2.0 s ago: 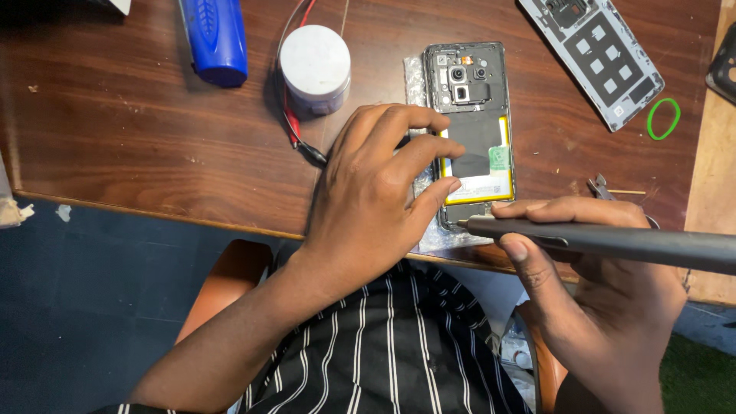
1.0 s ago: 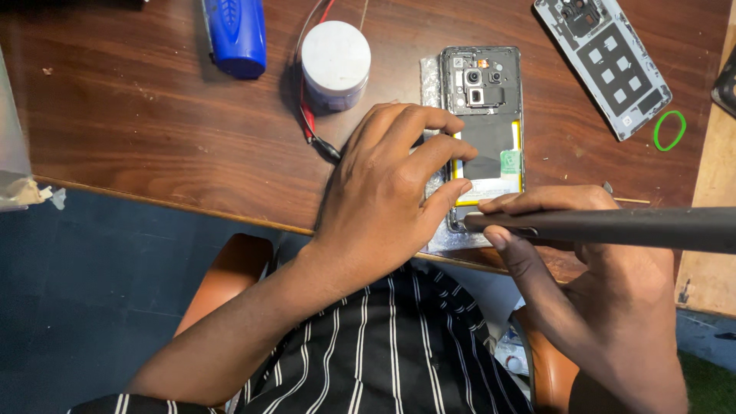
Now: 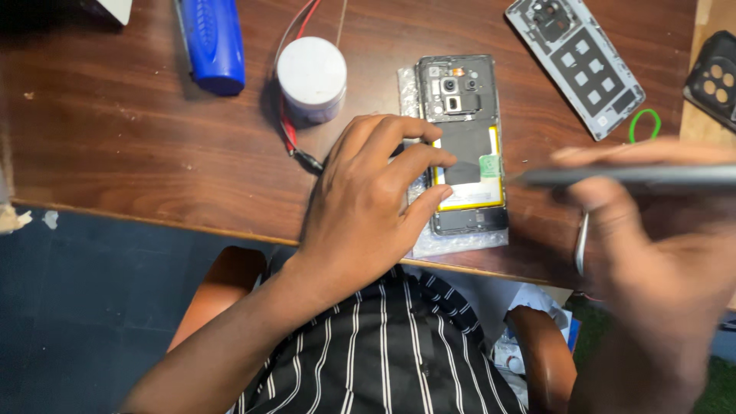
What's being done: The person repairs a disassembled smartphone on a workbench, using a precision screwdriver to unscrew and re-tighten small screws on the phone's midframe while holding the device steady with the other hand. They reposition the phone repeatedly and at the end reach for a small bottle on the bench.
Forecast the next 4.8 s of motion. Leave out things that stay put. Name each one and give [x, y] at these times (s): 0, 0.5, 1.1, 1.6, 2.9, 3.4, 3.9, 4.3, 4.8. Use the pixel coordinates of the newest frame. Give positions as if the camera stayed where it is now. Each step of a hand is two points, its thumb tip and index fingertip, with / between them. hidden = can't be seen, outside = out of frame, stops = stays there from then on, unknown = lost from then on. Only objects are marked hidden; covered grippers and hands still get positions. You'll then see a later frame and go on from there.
gray electric precision screwdriver: [633, 178] [714, 128] outside outside [705, 54] [715, 62] [647, 143] [649, 149] [680, 168]
opened smartphone with exposed battery: [462, 145] [473, 145] [470, 152] [463, 164] [485, 158] stops
gray phone back cover: [575, 60] [575, 60] [575, 60] [575, 60] [553, 59] [561, 58] [571, 53] stops
left hand: [442, 193]/[442, 164] [442, 203]/[448, 159] [440, 210]/[446, 175] [435, 222]/[450, 176] [516, 38]/[525, 38] [532, 40]/[545, 32] [530, 176]/[544, 133] [523, 173]/[514, 160] [514, 176]/[504, 167]
right hand: [577, 178]/[604, 163] [628, 128]/[653, 109] [665, 64]/[697, 44] [677, 70]/[707, 54] [621, 54]/[631, 43] [637, 54]/[639, 47] [625, 147]/[601, 133] [621, 155]/[601, 138] [628, 164]/[627, 145]

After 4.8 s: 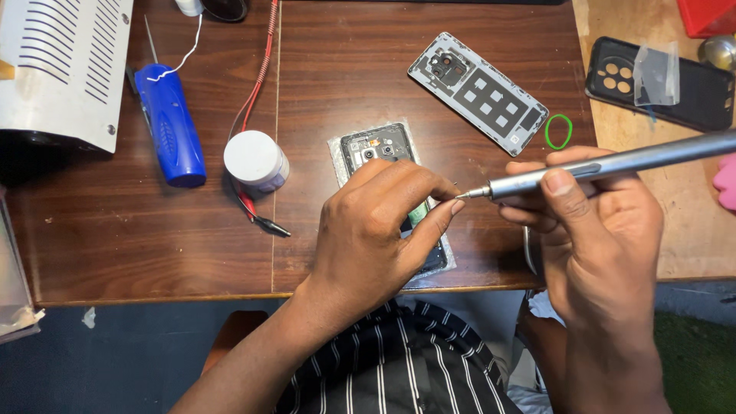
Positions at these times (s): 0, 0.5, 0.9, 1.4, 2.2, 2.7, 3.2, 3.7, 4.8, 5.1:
gray electric precision screwdriver: [604, 167] [603, 183] [582, 207] [560, 271] [550, 258] [553, 259] [565, 281] [673, 45] [625, 50] [634, 81]
opened smartphone with exposed battery: [403, 209] [403, 209] [403, 209] [399, 200] [405, 198] [404, 198] [405, 201] [409, 207] [408, 234] [410, 234]
bubble wrap sheet: [392, 204] [392, 204] [392, 204] [392, 204] [392, 204] [392, 204] [392, 204] [392, 204] [405, 229] [406, 230]
left hand: [455, 207]/[445, 201] [445, 211]/[440, 206] [420, 230]/[414, 174] [408, 258]/[397, 200] [416, 257]/[398, 198] [418, 258]/[400, 199] [414, 260]/[399, 201] [422, 217]/[383, 117] [421, 247]/[377, 154] [417, 220]/[390, 165]
right hand: [559, 173]/[555, 156] [542, 190]/[557, 165] [534, 208]/[558, 184] [479, 284]/[489, 255] [467, 281]/[472, 256] [466, 283]/[469, 258] [464, 295]/[465, 262] [583, 68]/[597, 50] [546, 74]/[556, 60] [561, 100]/[560, 87]

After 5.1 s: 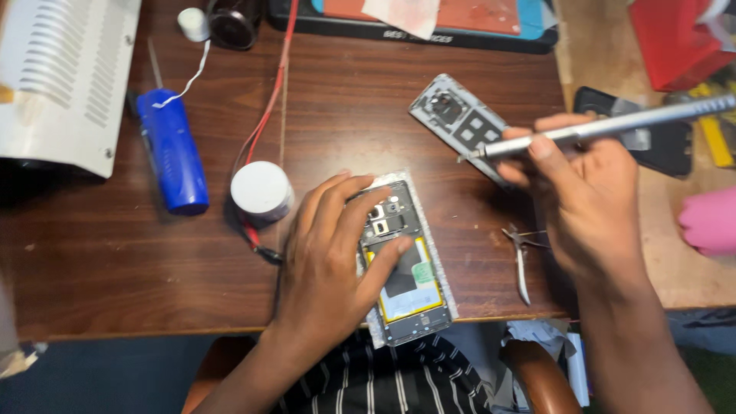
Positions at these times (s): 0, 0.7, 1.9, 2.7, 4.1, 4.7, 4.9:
gray electric precision screwdriver: [604, 128] [559, 193] [504, 196] [505, 198] [490, 189] [487, 175] [487, 176]
left hand: [408, 247]/[383, 194] [422, 238]/[416, 224] [391, 277]/[350, 200] [400, 282]/[357, 203] unknown
right hand: [541, 139]/[539, 128] [516, 206]/[512, 185] [447, 217]/[460, 187] [449, 224]/[457, 196] [422, 225]/[420, 207] [417, 221]/[418, 196] [416, 221]/[414, 200]

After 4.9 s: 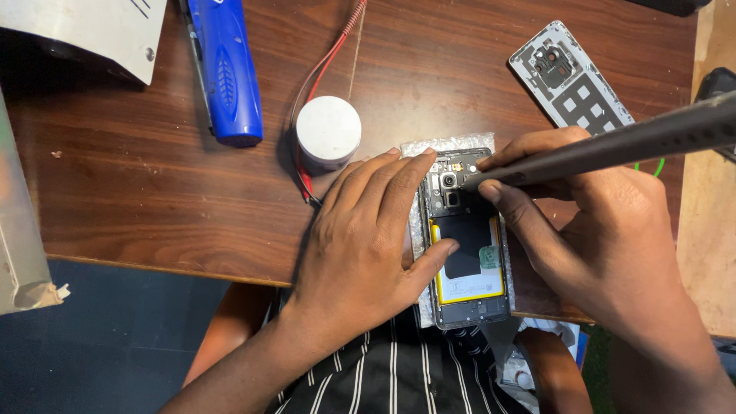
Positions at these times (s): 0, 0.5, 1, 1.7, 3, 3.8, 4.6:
gray electric precision screwdriver: [604, 151] [602, 158] [602, 160] [606, 168] outside outside outside
left hand: [448, 250]/[424, 151] [450, 253]/[423, 152] [451, 253]/[423, 152] [442, 247]/[408, 145] [444, 208]/[444, 167] [445, 212]/[440, 166] [445, 215]/[440, 167]
right hand: [491, 190]/[498, 164] [496, 193]/[505, 166] [495, 195]/[502, 169] [494, 192]/[504, 171] [658, 93]/[678, 79] [661, 101]/[675, 93] [656, 100]/[667, 93]

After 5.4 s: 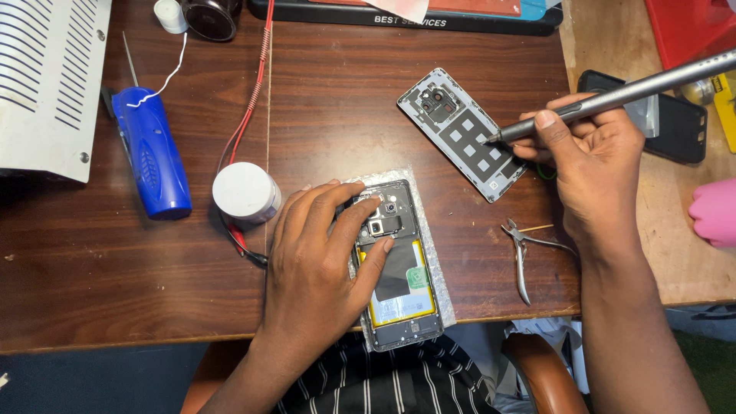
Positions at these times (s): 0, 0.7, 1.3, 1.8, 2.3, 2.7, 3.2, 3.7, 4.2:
gray electric precision screwdriver: [615, 99] [514, 164] [512, 171] [527, 195] [530, 209] [534, 206] [527, 174] [519, 158] [516, 144]
left hand: [388, 245]/[372, 204] [389, 247]/[383, 218] [390, 244]/[381, 235] [389, 248]/[379, 244] [390, 250]/[380, 236] [368, 260]/[353, 211] [386, 276]/[356, 223] [392, 279]/[361, 231] [392, 278]/[362, 230]
right hand: [543, 113]/[545, 108] [482, 184]/[467, 174] [476, 193]/[461, 181] [467, 216]/[472, 196] [456, 228]/[470, 204] [475, 210]/[497, 189] [471, 186]/[490, 162] [462, 177]/[477, 154] [450, 174]/[463, 149]

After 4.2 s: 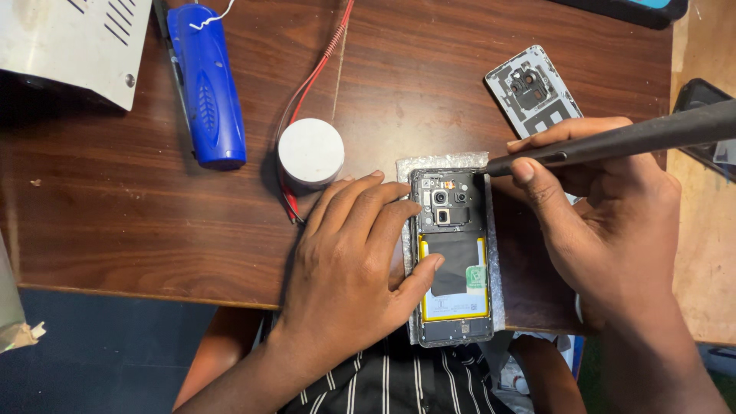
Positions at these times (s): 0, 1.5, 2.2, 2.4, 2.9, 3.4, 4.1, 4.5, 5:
gray electric precision screwdriver: [615, 143] [621, 125] [623, 135] [696, 125] outside outside outside stops
left hand: [433, 264]/[411, 208] [434, 262]/[409, 208] [430, 258]/[406, 205] [428, 255]/[407, 207] [422, 252]/[401, 203] stops
right hand: [523, 163]/[547, 137] [512, 160]/[531, 135] [506, 166]/[521, 143] [583, 141]/[602, 125] [639, 116]/[662, 100] stops

